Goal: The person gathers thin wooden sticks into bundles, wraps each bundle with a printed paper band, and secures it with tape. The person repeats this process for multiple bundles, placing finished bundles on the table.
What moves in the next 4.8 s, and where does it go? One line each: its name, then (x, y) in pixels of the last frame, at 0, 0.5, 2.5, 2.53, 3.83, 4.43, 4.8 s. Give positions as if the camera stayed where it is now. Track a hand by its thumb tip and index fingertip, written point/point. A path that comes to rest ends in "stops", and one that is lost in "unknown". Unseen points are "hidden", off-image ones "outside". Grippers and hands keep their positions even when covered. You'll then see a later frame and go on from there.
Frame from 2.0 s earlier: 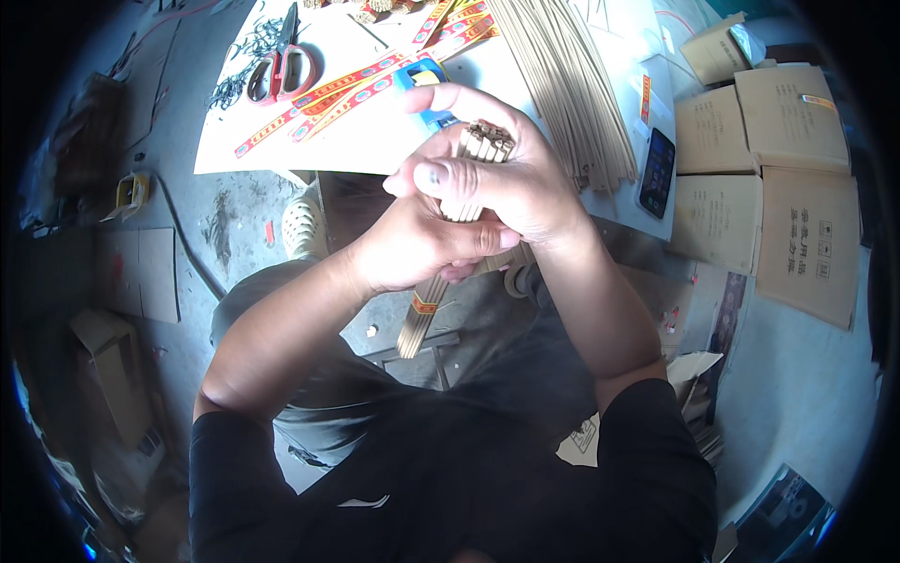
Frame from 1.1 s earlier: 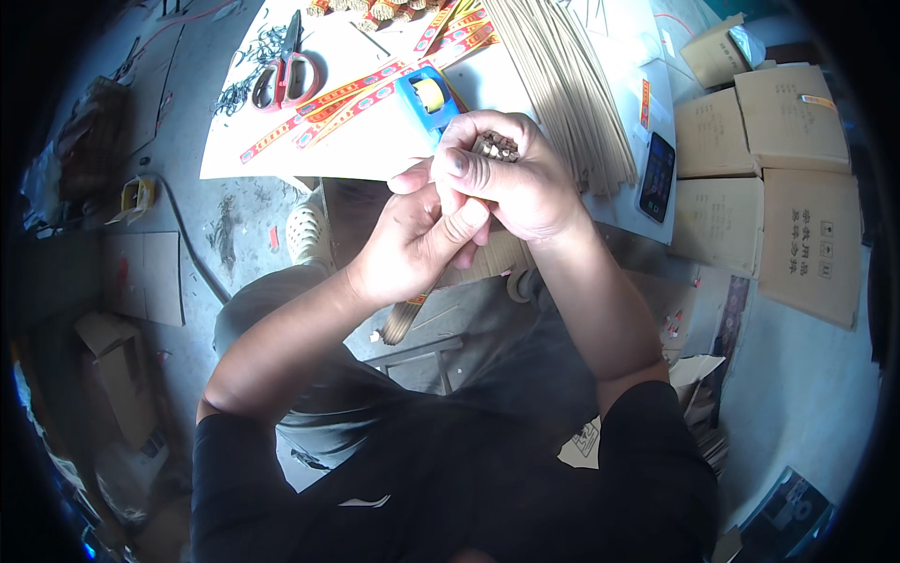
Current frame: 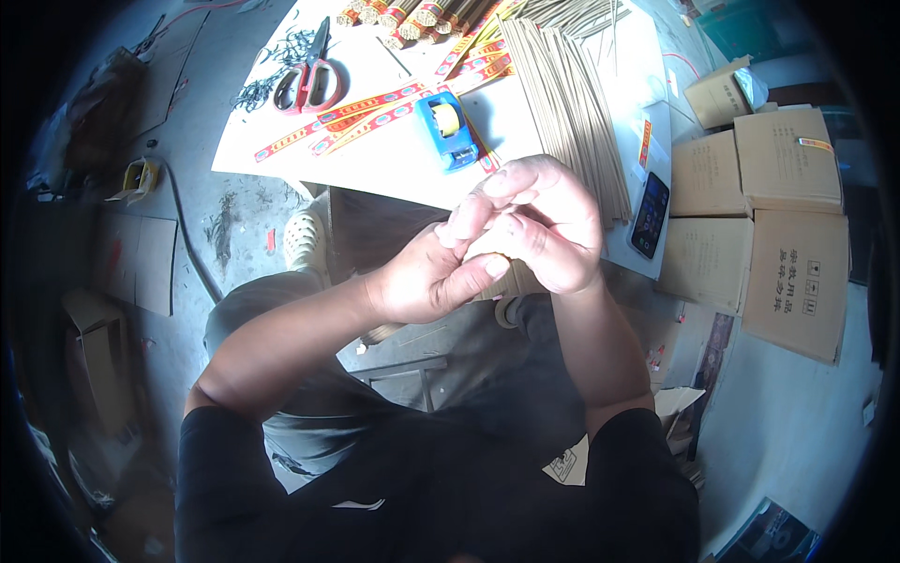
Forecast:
bundle of thin wooden sticks: (457, 265) (450, 258) (328, 192) (328, 193) (376, 206) (417, 212) (419, 217)
red printed paper band: (482, 149) (482, 149) (482, 149) (482, 149) (486, 158) (500, 212) (501, 218)
left hand: (501, 264)/(519, 236) (494, 252)/(499, 249) (328, 103)/(354, 130) (328, 102)/(353, 130) (419, 152)/(428, 179) (446, 223)/(461, 165) (445, 226)/(462, 169)
right hand: (519, 229)/(486, 183) (559, 151)/(509, 199) (446, 171)/(445, 132) (450, 168)/(447, 130) (500, 168)/(489, 164) (490, 199)/(478, 193) (484, 206)/(473, 196)

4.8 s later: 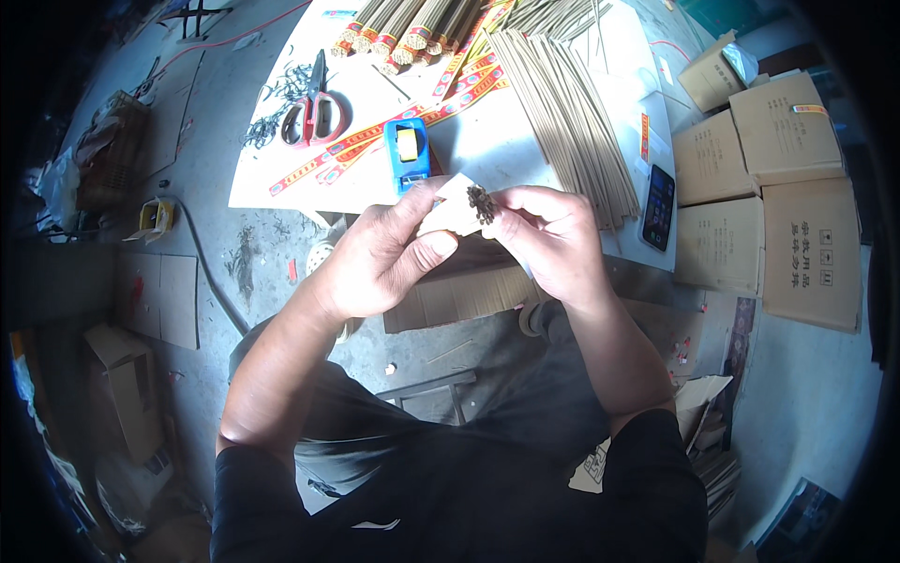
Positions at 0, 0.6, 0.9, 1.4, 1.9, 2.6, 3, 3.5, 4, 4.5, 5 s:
bundle of thin wooden sticks: (429, 236) (426, 233) (418, 233) (399, 235) (373, 259) (365, 279) (371, 283) (365, 275) (364, 266) (370, 259) (365, 254)
red printed paper band: (503, 229) (498, 232) (498, 253) (491, 251) (503, 251) (509, 249) (500, 217) (500, 212) (500, 216) (497, 226) (498, 231)
left hand: (454, 243)/(464, 187) (451, 241)/(463, 188) (449, 225)/(457, 189) (445, 205)/(452, 187) (465, 226)/(464, 204) (472, 256)/(470, 229) (476, 247)/(478, 228) (472, 244)/(475, 227) (464, 257)/(475, 225) (472, 267)/(472, 236) (471, 268)/(472, 232)
right hand: (490, 219)/(479, 211) (487, 215)/(479, 211) (487, 222)/(490, 192) (511, 236)/(492, 223) (510, 240)/(493, 228) (500, 229)/(497, 220) (503, 223)/(515, 197) (495, 226)/(514, 189) (495, 229)/(517, 177) (494, 224)/(508, 179) (494, 225)/(501, 188)

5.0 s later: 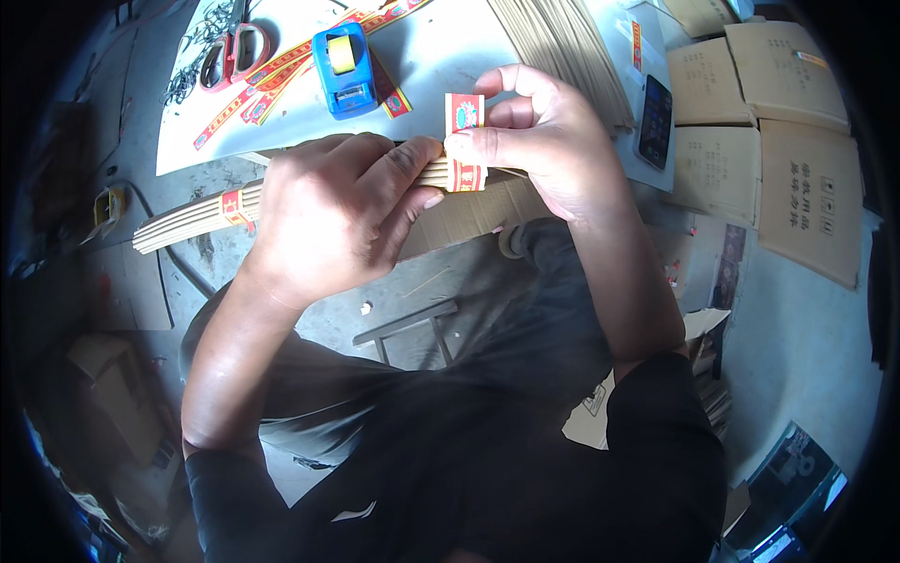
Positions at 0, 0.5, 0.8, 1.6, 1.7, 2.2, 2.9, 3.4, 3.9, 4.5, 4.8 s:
bundle of thin wooden sticks: (295, 194) (296, 187) (299, 180) (352, 177) (388, 165) (343, 198) (353, 239) (361, 241) (359, 245) (368, 251) (403, 231)
red printed paper band: (465, 144) (466, 157) (465, 160) (464, 143) (455, 121) (453, 75) (480, 110) (472, 126) (469, 136) (476, 137) (491, 137)
left hand: (433, 193)/(430, 146) (427, 196)/(426, 148) (438, 192)/(432, 143) (435, 176)/(461, 116) (415, 155)/(442, 89) (339, 58)/(428, 95) (392, 99)/(448, 142) (400, 111)/(451, 161) (410, 116)/(449, 179) (441, 125)/(470, 173) (467, 131)/(488, 151)
right hand: (460, 135)/(467, 91) (458, 134)/(468, 105) (462, 134)/(471, 108) (484, 105)/(469, 86) (512, 71)/(512, 47) (516, 103)/(528, 91) (489, 140)/(530, 111) (480, 142)/(491, 123) (475, 141)/(489, 131) (459, 122)/(454, 111) (448, 107)/outside

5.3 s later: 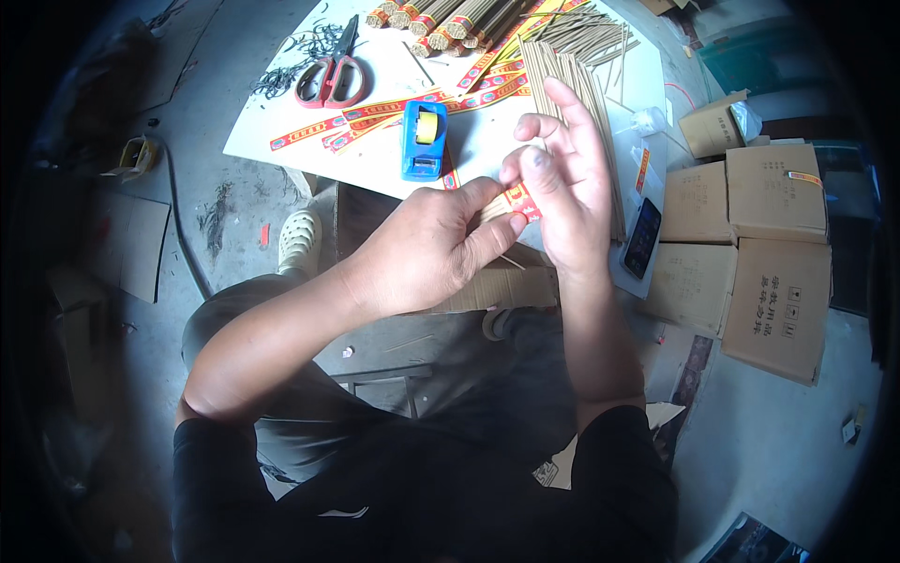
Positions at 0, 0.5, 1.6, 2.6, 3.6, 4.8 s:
bundle of thin wooden sticks: (450, 239) (344, 199) (395, 248) (406, 247) (441, 216) (440, 199)
red printed paper band: (520, 203) (348, 60) (413, 134) (439, 142) (485, 136) (482, 144)
blue tape dispenser: (423, 141) (423, 140) (455, 140) (452, 135) (451, 124) (451, 124)
left hand: (520, 224)/(510, 209) (337, 72)/(365, 94) (407, 136)/(421, 159) (433, 142)/(445, 166) (479, 148)/(494, 152) (480, 164)/(472, 129)
right hand: (529, 150)/(545, 86) (432, 158)/(434, 163) (458, 149)/(450, 162) (473, 163)/(471, 158) (520, 166)/(507, 159) (493, 154)/(496, 157)

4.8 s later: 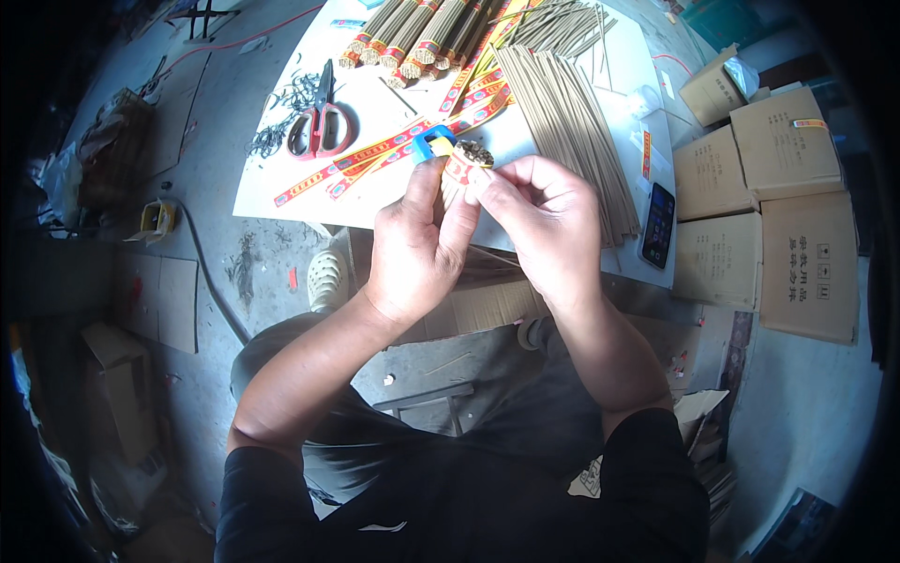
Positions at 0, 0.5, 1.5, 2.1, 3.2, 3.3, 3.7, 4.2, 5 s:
bundle of thin wooden sticks: (436, 232) (434, 229) (443, 247) (534, 254) (594, 220) (597, 226) (556, 233) (539, 257) (475, 282)
red printed paper band: (465, 172) (463, 168) (461, 183) (407, 156) (489, 328) (491, 341) (477, 352) (463, 362) (412, 375)
left hand: (467, 192)/(455, 157) (468, 187)/(464, 161) (421, 168)/(462, 223) (389, 144)/(458, 178) (551, 305)/(526, 295) (545, 322)/(515, 307) (509, 301)/(495, 292) (540, 307)/(528, 258) (523, 267)/(512, 249)
right hand: (476, 181)/(482, 181) (474, 176)/(476, 143) (478, 167)/(456, 159) (579, 370)/(671, 271) (660, 137)/(631, 93) (665, 151)/(630, 98) (630, 127)/(625, 112) (580, 145)/(565, 127) (494, 168)/(484, 150)

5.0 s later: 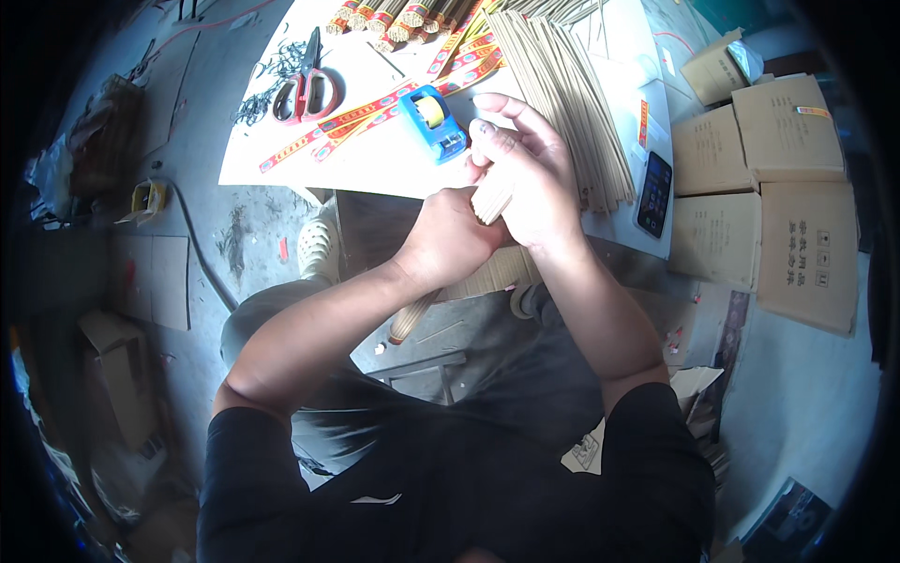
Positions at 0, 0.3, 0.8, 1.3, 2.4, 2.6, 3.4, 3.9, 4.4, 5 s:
bundle of thin wooden sticks: (461, 242) (452, 251) (437, 248) (407, 223) (407, 197) (402, 199) (429, 210) (459, 226) (428, 184) (421, 192)
red printed paper band: (395, 339) (387, 343) (380, 340) (372, 336) (374, 323) (366, 323) (375, 325) (396, 331) (401, 301) (372, 305)
blue tape dispenser: (433, 122) (433, 122) (433, 122) (433, 122) (433, 122) (433, 122) (433, 122) (464, 139) (466, 127) (464, 127)
red printed paper band: (476, 144) (476, 144) (476, 144) (476, 144) (475, 134) (475, 132) (508, 144) (511, 152) (513, 160) (534, 155)
left hand: (511, 228)/(501, 210) (505, 232)/(493, 222) (489, 215)/(484, 218) (437, 162)/(444, 177) (434, 123)/(444, 144) (429, 122)/(436, 143) (476, 143)/(474, 167) (513, 164)/(503, 176) (460, 108)/(459, 133) (453, 126)/(464, 143)
right hand: (479, 123)/(469, 106) (476, 130)/(461, 118) (486, 115)/(481, 121) (528, 83)/(517, 79) (472, 147)/(482, 138) (498, 143)/(496, 143) (514, 159)/(525, 149) (529, 157)/(533, 159) (533, 174)/(539, 175) (557, 175)/(551, 170)

